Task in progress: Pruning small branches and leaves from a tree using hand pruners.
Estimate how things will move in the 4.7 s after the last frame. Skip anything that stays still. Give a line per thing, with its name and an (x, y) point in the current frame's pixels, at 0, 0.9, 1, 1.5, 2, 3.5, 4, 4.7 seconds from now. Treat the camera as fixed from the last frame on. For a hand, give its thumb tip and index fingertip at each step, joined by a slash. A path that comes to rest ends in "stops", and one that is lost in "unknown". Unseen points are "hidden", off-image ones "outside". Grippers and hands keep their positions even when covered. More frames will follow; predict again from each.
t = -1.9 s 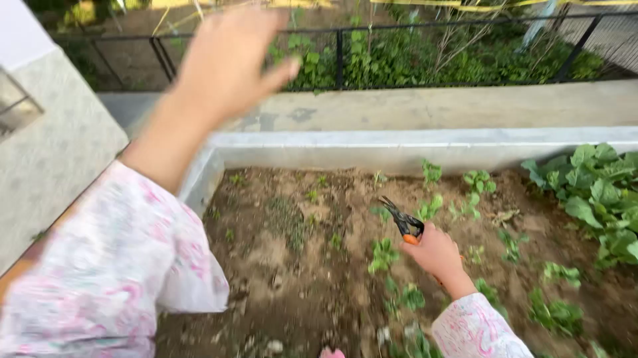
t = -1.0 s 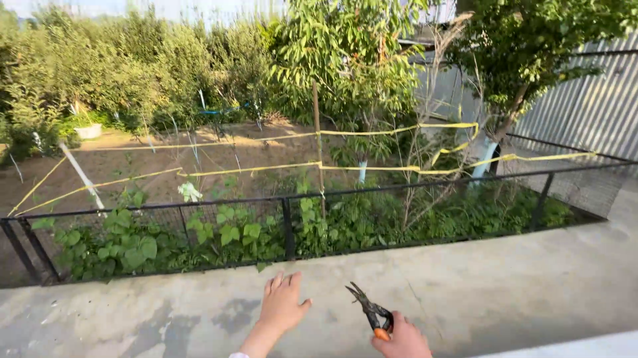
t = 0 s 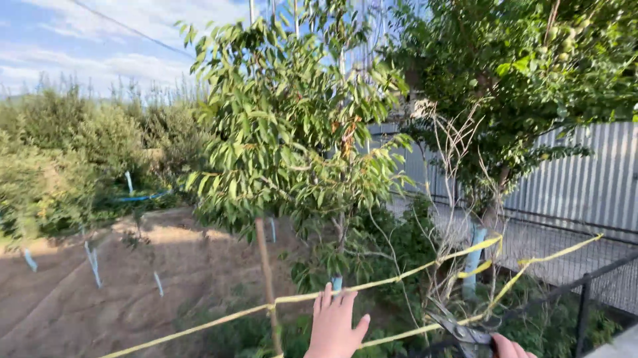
orange-handled pruners: (469, 337) (429, 255) (422, 250) (408, 242) (430, 257) (507, 240) (523, 245) (506, 263)
left hand: (366, 317)/(352, 288) (391, 217)/(391, 212) (393, 219)/(393, 214) (383, 224)/(382, 217) (400, 225)/(397, 218) (488, 234)/(493, 234) (493, 247)/(485, 242) (461, 211)/(459, 211)
right hand: (493, 345)/(495, 329) (422, 248)/(414, 261) (414, 241)/(409, 253) (398, 229)/(397, 241) (424, 243)/(414, 255) (511, 221)/(488, 247) (530, 225)/(497, 246) (487, 255)/(498, 272)

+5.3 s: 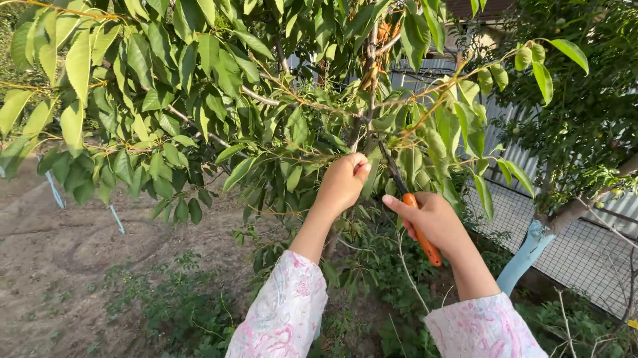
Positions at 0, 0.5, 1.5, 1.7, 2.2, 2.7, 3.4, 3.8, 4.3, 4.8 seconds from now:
orange-handled pruners: (410, 206) (439, 224) (458, 217) (487, 212) (462, 203) (432, 200) (456, 230) (409, 239) (403, 244) (354, 292)
left hand: (369, 166)/(366, 169) (394, 170)/(378, 151) (387, 190)/(378, 177) (429, 149)/(410, 147) (417, 177)/(419, 176) (389, 191)/(387, 193) (400, 191)/(404, 196) (377, 201)/(372, 216) (333, 204)/(336, 219) (282, 220)/(283, 221)
right hand: (387, 200)/(406, 221) (419, 221)/(431, 235) (430, 239)/(474, 231) (457, 228)/(513, 220) (433, 226)/(485, 203) (410, 216)/(448, 210) (429, 240)/(474, 238) (391, 238)/(410, 257) (382, 231)/(393, 251) (343, 288)/(327, 294)

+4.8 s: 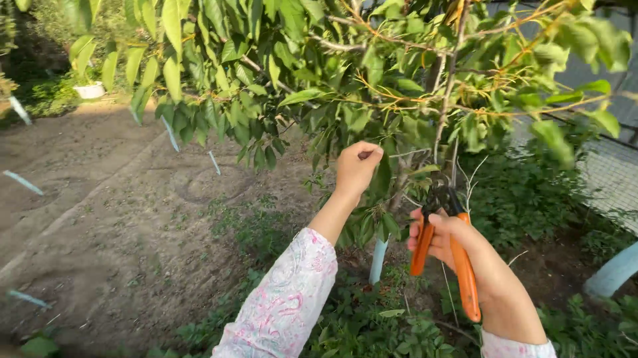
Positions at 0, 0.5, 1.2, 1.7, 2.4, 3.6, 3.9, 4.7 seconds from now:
orange-handled pruners: (445, 224) outside hidden outside outside (540, 113) outside outside
single green leaf: (383, 174) (5, 287) hidden hidden outside hidden hidden hidden
thin leafy tree branch: (518, 25) (518, 25) (518, 25) (518, 25) (518, 25) (518, 25) (518, 25) outside
left hand: (380, 150)/(381, 152) outside unknown
right hand: (433, 217)/(416, 222) outside unknown

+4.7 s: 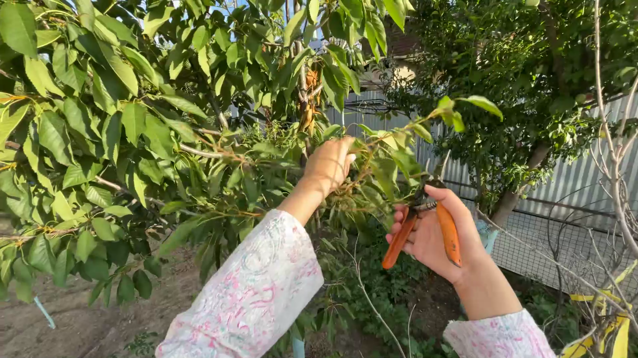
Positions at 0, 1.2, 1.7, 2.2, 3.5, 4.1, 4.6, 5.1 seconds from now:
orange-handled pruners: (424, 211) (357, 234) (365, 248) (376, 262) (378, 235) (395, 236) (395, 230) (397, 228)
thin leafy tree branch: (394, 134) (408, 151) (405, 151) (395, 143) (407, 157) (418, 150) (421, 162) (417, 166)
left hand: (353, 154)/(351, 146) (356, 167)/(350, 163) (356, 168)/(346, 167) (356, 165)/(353, 158) (360, 176)/(356, 172) stops
right hand: (433, 186)/(405, 206) (368, 202)/(329, 232) (370, 209)/(350, 242) (379, 239)/(350, 268) (384, 204)/(359, 236) (405, 207)/(374, 241) (382, 204)/(381, 234) (380, 202)/(383, 235)

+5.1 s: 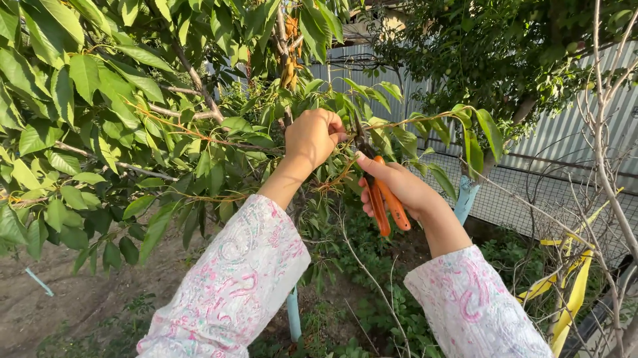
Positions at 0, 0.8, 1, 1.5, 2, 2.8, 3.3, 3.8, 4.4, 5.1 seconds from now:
orange-handled pruners: (376, 182) (415, 184) (413, 184) (399, 178) (410, 210) (415, 207) (420, 195) (426, 208) (428, 207) (441, 243)
thin leafy tree branch: (397, 123) (420, 113) (414, 116) (401, 127) (416, 126) (419, 130) (412, 134) (415, 141) (416, 151) (429, 145)
left hand: (343, 136)/(340, 133) (357, 125)/(372, 123) (350, 133)/(368, 128) (344, 140)/(364, 130) (385, 145)/(375, 123) (410, 128)/(407, 127) (403, 132)/(404, 130) (412, 140)/(407, 135) (412, 153)/(408, 147) (420, 146)/(417, 139)
right hand: (362, 158)/(363, 189) (424, 160)/(394, 188) (424, 158)/(392, 189) (400, 163)/(380, 188) (406, 190)/(396, 214) (406, 193)/(395, 214) (408, 180)/(405, 200) (427, 190)/(403, 214) (431, 186)/(407, 216) (431, 225)/(427, 248)

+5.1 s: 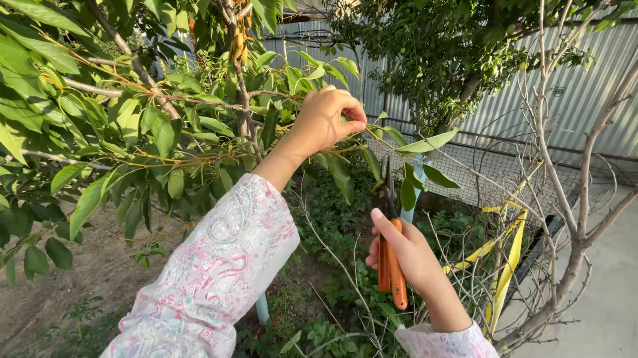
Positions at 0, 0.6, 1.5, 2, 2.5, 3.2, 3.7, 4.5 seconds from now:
orange-handled pruners: (390, 229) (391, 223) (385, 204) (393, 205) (380, 211) (391, 237) (342, 90) (333, 57)
thin leafy tree branch: (373, 127) (372, 127) (351, 126) (346, 122) (344, 124) (321, 37) (321, 37) hidden
left hand: (365, 129)/(361, 123) (364, 124)/(361, 117) (343, 122)/(339, 119) (335, 118)/(331, 115) (337, 121)/(334, 117) (307, 93)/(328, 121) (320, 170)/(339, 163) (317, 175)/(338, 171)
right hand: (379, 212)/(376, 234) (373, 219)/(386, 240) (393, 177)/(365, 212) (389, 185)/(376, 212) (374, 193)/(364, 218) (379, 225)/(373, 236) (320, 114)/(369, 104) (330, 91)/(354, 63)

